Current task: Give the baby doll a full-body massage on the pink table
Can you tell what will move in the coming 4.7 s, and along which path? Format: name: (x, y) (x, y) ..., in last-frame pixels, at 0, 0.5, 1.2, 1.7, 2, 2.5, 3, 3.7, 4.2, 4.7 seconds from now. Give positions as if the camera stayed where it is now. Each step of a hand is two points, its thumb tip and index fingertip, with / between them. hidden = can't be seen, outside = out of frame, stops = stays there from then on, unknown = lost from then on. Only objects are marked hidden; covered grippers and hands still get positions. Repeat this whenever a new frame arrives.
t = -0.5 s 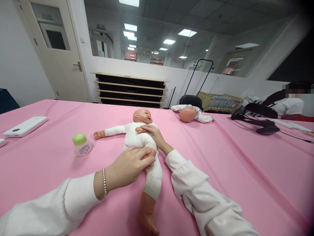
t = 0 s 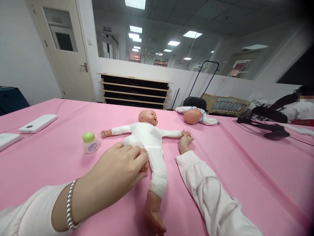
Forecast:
baby doll with white cloth body: (146, 142) (146, 142) (145, 142) (146, 142) (146, 143) (144, 155) (145, 154) (145, 151) (150, 152) (151, 150)
left hand: (144, 165)/(139, 169) (148, 218)/(146, 215) (133, 143)/(138, 140) (133, 144)/(138, 139) (133, 145)/(136, 141) (132, 143)/(131, 149) (131, 144)/(130, 149) (129, 145)/(130, 149) (130, 142)/(132, 145) (183, 136)/(185, 129)
right hand: (186, 132)/(188, 131) (184, 136)/(189, 132) (162, 138)/(160, 139) (164, 138)/(162, 140) (162, 142)/(161, 144) (163, 149)/(161, 150) (162, 146)/(156, 143) (160, 141)/(160, 138) (180, 137)/(181, 137) unknown

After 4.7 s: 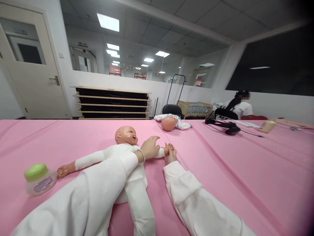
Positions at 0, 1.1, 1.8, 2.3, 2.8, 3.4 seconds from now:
left hand: (158, 146)/(159, 138) (161, 146)/(162, 148) (139, 133)/(140, 132) (159, 144)/(161, 147) (134, 149)/(139, 142) (74, 157)/(73, 153)

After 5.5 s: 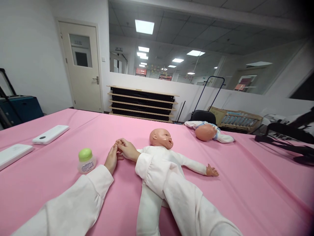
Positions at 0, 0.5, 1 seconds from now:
right hand: (116, 144)/(115, 143) (116, 144)/(115, 144) (122, 137)/(119, 144)

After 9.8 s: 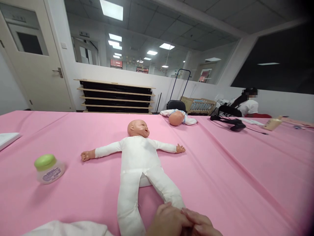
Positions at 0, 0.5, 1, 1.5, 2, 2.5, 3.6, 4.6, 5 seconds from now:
left hand: (203, 234)/(195, 235) outside (163, 224)/(169, 218) (123, 158)/(126, 151) (123, 159)/(126, 150) (122, 159)/(125, 151) (125, 164)/(127, 150) stops

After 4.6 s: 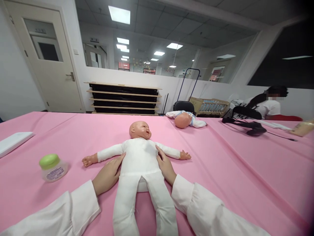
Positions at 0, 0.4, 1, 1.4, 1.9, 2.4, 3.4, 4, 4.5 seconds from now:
left hand: (126, 167)/(129, 151) (126, 167)/(129, 151) (125, 167)/(128, 151) (125, 167)/(129, 152) (124, 167)/(128, 152) (125, 167)/(128, 152) (126, 167)/(129, 152) (125, 167)/(129, 152) (120, 154)/(124, 144)
right hand: (156, 154)/(155, 144) (156, 154)/(155, 145) (156, 154)/(155, 145) (156, 155)/(155, 145) (156, 155)/(154, 145) (156, 154)/(154, 145) (156, 154)/(154, 145) (158, 155)/(158, 153) (158, 157)/(152, 154)

